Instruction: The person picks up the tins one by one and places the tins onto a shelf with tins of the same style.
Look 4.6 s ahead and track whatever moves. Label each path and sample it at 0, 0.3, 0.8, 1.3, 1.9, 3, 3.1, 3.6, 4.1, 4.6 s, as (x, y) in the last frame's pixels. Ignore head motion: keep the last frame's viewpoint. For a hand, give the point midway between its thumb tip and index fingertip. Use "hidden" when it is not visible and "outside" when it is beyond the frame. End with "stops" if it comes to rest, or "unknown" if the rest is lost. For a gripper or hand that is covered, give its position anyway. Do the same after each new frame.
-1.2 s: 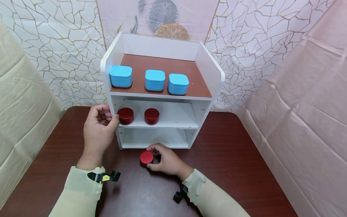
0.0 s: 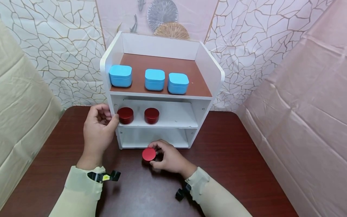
round red tin: (149, 156) (149, 155) (151, 152) (154, 148) (157, 143) (168, 127) (168, 125) (170, 120) (171, 116) (170, 116)
right hand: (154, 154) (154, 154) (155, 152) (158, 148) (162, 142) (172, 126) (173, 125) (175, 119) (175, 116) (174, 116)

